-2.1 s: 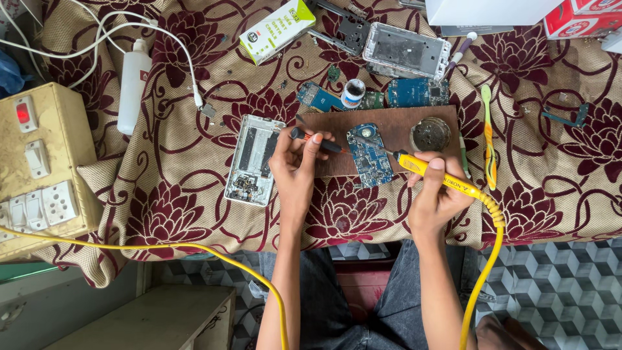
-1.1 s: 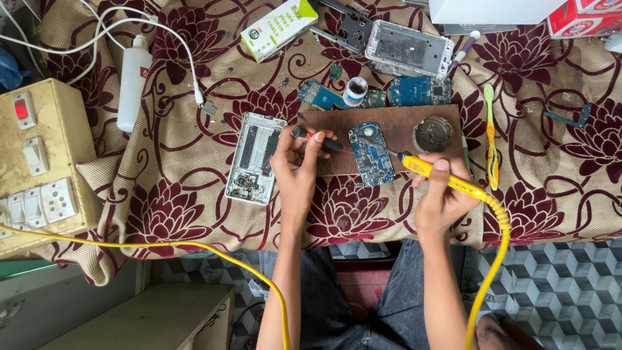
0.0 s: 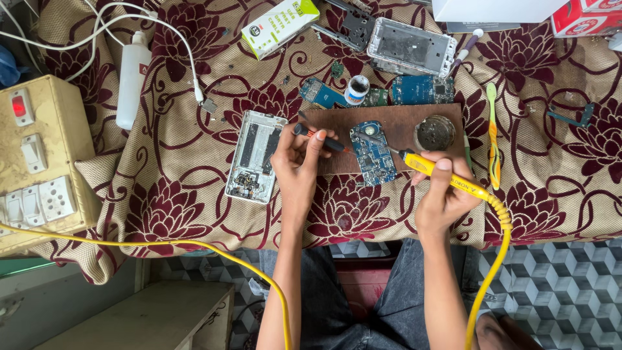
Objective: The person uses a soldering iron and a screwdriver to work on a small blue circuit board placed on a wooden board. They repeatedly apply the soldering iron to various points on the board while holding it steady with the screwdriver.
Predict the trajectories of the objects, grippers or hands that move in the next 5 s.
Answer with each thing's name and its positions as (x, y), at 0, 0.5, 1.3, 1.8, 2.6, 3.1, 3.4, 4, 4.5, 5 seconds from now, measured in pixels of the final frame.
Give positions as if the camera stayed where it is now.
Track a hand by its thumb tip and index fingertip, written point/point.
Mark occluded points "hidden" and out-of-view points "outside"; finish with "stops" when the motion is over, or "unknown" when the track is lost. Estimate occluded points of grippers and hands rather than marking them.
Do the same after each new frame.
yellow soldering iron: (436, 171) (436, 174) (431, 171) (424, 172) (425, 173) (423, 174) (429, 173) (429, 173) (428, 174) (423, 175)
right hand: (442, 160)/(424, 157) (442, 162)/(424, 160) (437, 160)/(418, 157) (428, 160)/(412, 157) (429, 161)/(413, 158) (428, 161)/(411, 158) (434, 161)/(417, 157) (434, 162)/(418, 159) (432, 162)/(417, 157) (427, 163)/(412, 160)

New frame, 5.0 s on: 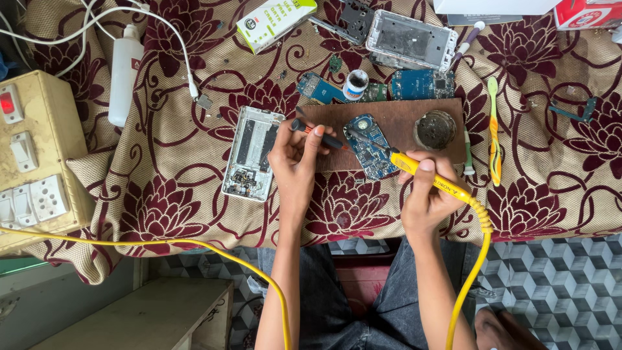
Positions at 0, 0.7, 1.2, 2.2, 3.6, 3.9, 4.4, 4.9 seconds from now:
yellow soldering iron: (423, 171) (423, 172) (426, 171) (434, 171) (429, 176) (440, 176) stops
right hand: (427, 160)/(412, 156) (428, 160)/(411, 156) (430, 159)/(414, 155) (440, 160)/(423, 156) (437, 164)/(421, 160) (447, 164)/(430, 159) stops

